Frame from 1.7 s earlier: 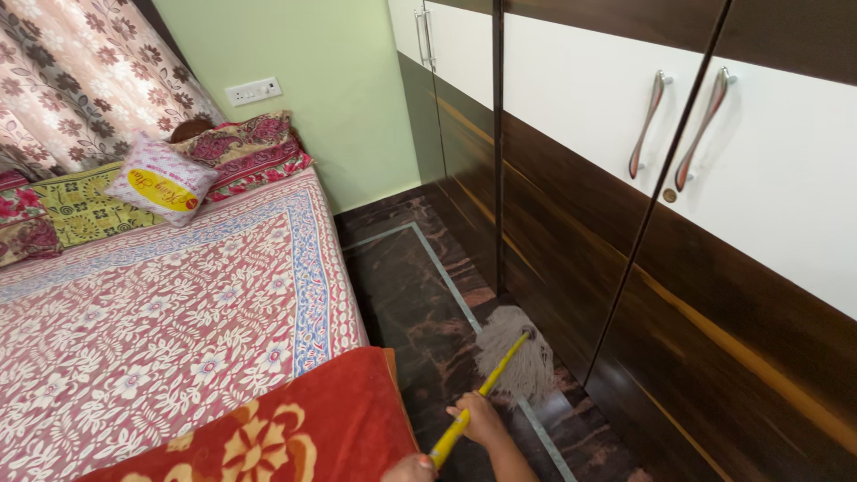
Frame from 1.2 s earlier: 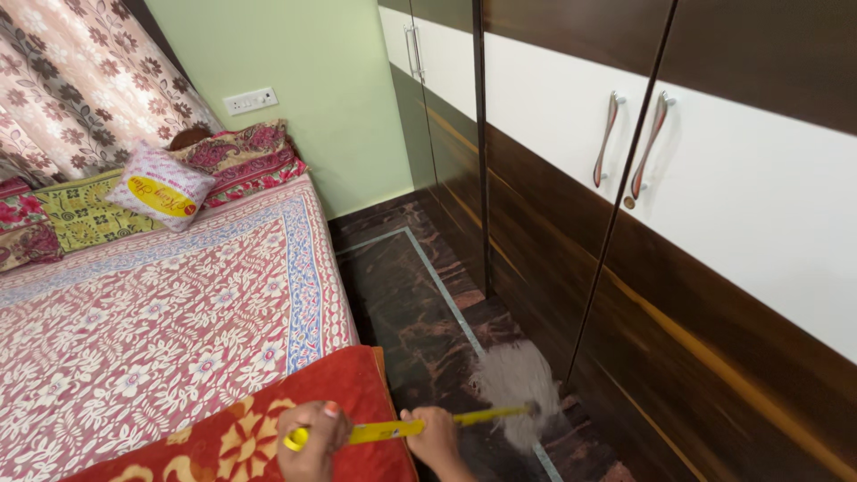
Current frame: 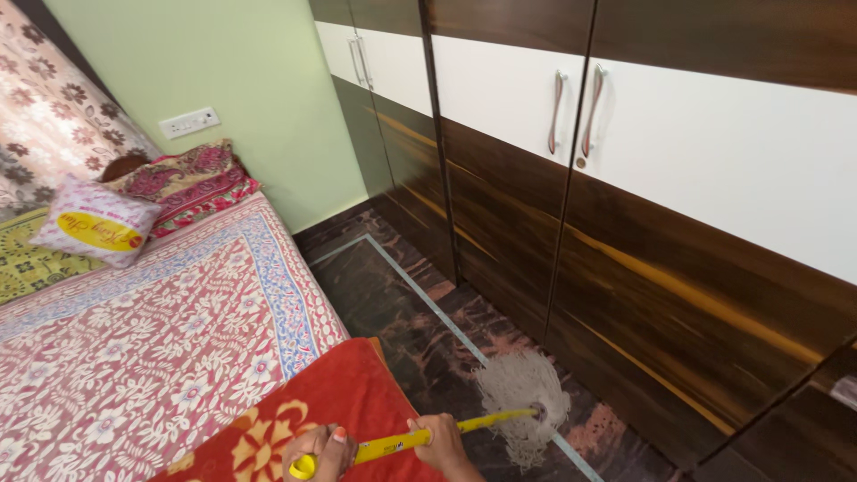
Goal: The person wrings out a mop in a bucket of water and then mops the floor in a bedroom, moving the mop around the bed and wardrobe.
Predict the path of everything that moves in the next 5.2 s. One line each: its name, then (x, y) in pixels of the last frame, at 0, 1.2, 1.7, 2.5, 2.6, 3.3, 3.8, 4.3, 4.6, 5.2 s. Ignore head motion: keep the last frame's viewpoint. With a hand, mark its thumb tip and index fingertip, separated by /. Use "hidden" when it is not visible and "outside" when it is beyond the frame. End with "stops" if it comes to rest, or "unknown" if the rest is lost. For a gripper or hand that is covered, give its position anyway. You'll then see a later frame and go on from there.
string mop with yellow handle: (485, 420) (541, 435) outside outside outside outside outside outside outside outside
left hand: (335, 435)/(321, 459) (423, 476)/outside (362, 436)/(340, 465) outside outside outside outside outside outside outside
right hand: (407, 421)/(424, 439) (464, 442)/(480, 456) (443, 445)/(452, 469) outside outside outside outside outside outside outside

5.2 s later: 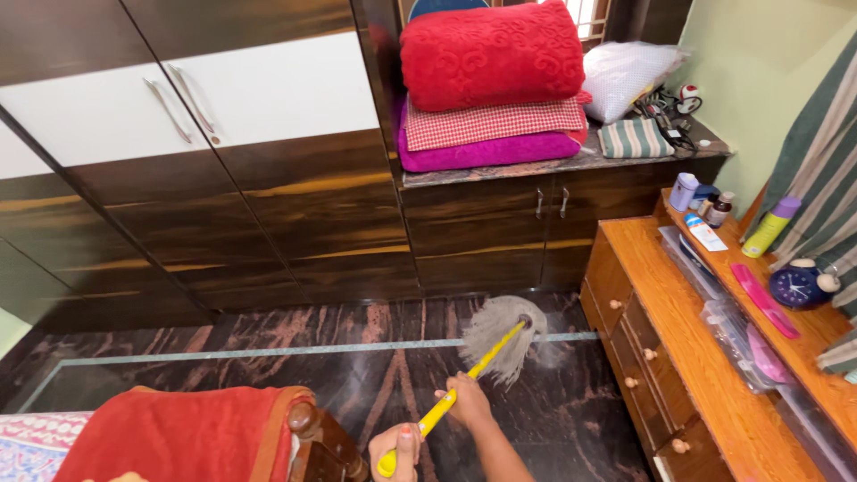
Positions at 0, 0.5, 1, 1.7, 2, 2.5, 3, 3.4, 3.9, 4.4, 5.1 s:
string mop with yellow handle: (489, 356) (514, 382) (542, 336) (556, 387) (582, 464) outside outside outside outside (370, 474) outside
left hand: (406, 431)/(416, 455) (374, 385)/(372, 418) (479, 390)/(489, 399) (446, 436)/(460, 454) (423, 466)/outside outside outside outside unknown
right hand: (435, 392)/(452, 396) (426, 400)/(443, 398) (488, 355)/(501, 365) (472, 405)/(492, 417) (470, 440)/(494, 462) (475, 472)/outside outside outside outside outside outside

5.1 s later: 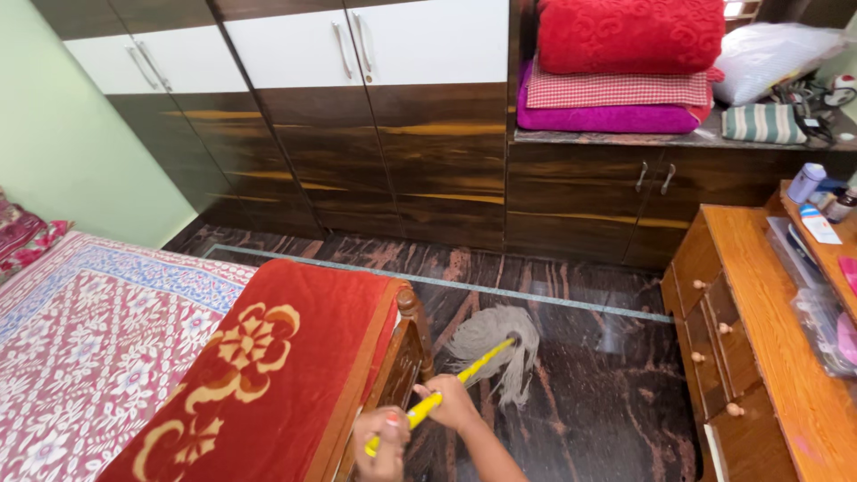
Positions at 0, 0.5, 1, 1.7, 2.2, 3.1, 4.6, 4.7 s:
string mop with yellow handle: (478, 364) (495, 372) (524, 401) (559, 429) (612, 424) (659, 473) outside outside
left hand: (391, 424)/(397, 436) (400, 418)/(401, 442) (422, 421)/(424, 438) (413, 393)/(407, 425) (478, 433)/(487, 462) (511, 449)/(508, 481) outside outside
right hand: (415, 391)/(435, 402) (426, 392)/(443, 404) (450, 400)/(468, 416) (463, 408)/(478, 419) (520, 417)/(532, 431) (543, 427)/(557, 450) outside outside

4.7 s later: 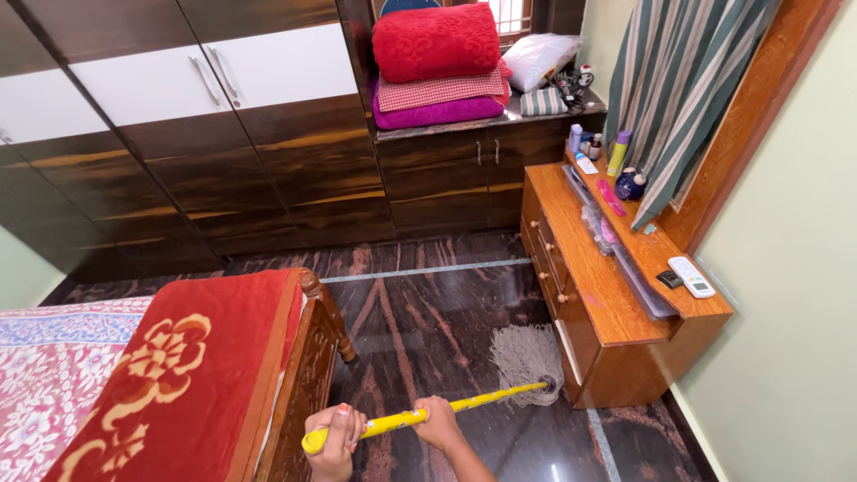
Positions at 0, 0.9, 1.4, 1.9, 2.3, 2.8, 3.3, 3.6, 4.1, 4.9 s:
string mop with yellow handle: (486, 398) (425, 412) outside (302, 453) (307, 447) (352, 420) (405, 395) (394, 436) (425, 414) (467, 468)
left hand: (339, 406)/(344, 440) outside outside outside outside outside outside outside outside outside
right hand: (405, 413)/(420, 418) (348, 468)/(367, 470) outside outside outside (308, 478)/(314, 471) (357, 448)/(366, 442) outside/(334, 468) (360, 445)/(380, 452) (372, 464)/(397, 481)

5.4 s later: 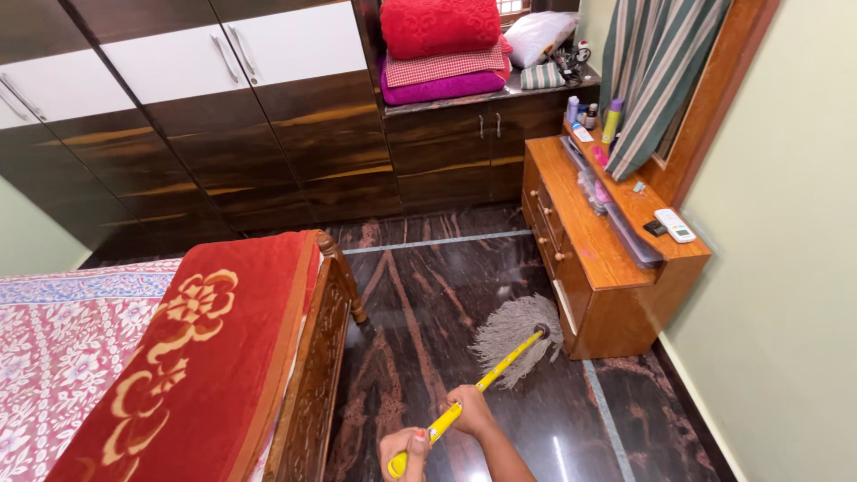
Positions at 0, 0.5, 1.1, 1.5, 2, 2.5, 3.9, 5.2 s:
string mop with yellow handle: (505, 363) (522, 414) (614, 431) (625, 446) (457, 442) outside (330, 467) (424, 420)
left hand: (418, 435)/(426, 445) (364, 393)/(365, 429) (479, 450)/(477, 469) outside outside outside outside outside
right hand: (438, 405)/(457, 410) (428, 416)/(434, 416) (524, 442)/(522, 438) (522, 465)/(523, 464) outside outside outside (364, 461)/(379, 460)

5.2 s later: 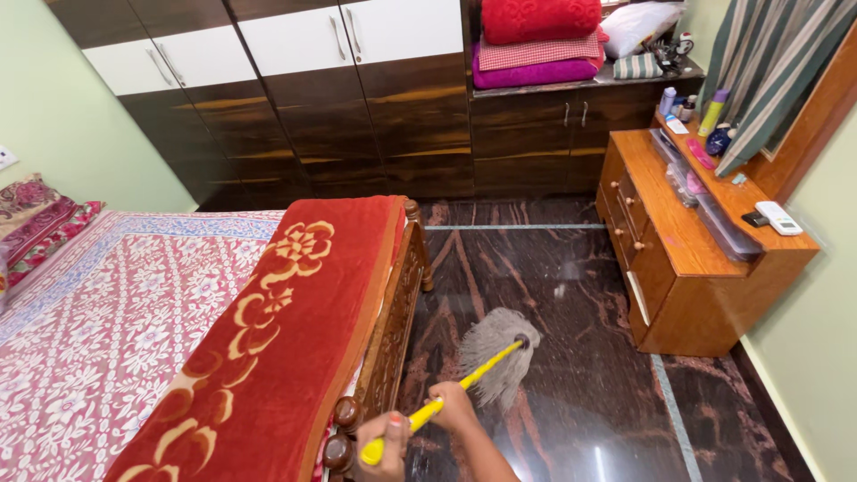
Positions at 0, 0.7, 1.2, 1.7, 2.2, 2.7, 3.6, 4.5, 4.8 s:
string mop with yellow handle: (483, 368) (514, 413) (552, 380) (581, 435) (629, 417) (663, 466) (754, 464) outside outside
left hand: (394, 416)/(402, 441) (384, 390)/(383, 426) (469, 447)/(465, 442) (432, 390)/(425, 420) (484, 433)/(490, 464) (517, 366)/(510, 409) outside outside outside
right hand: (421, 401)/(435, 403) (429, 408)/(443, 417) (483, 412)/(499, 418) (477, 422)/(492, 428) (529, 428)/(545, 439) (542, 411)/(556, 430) (627, 445)/(645, 466) outside outside

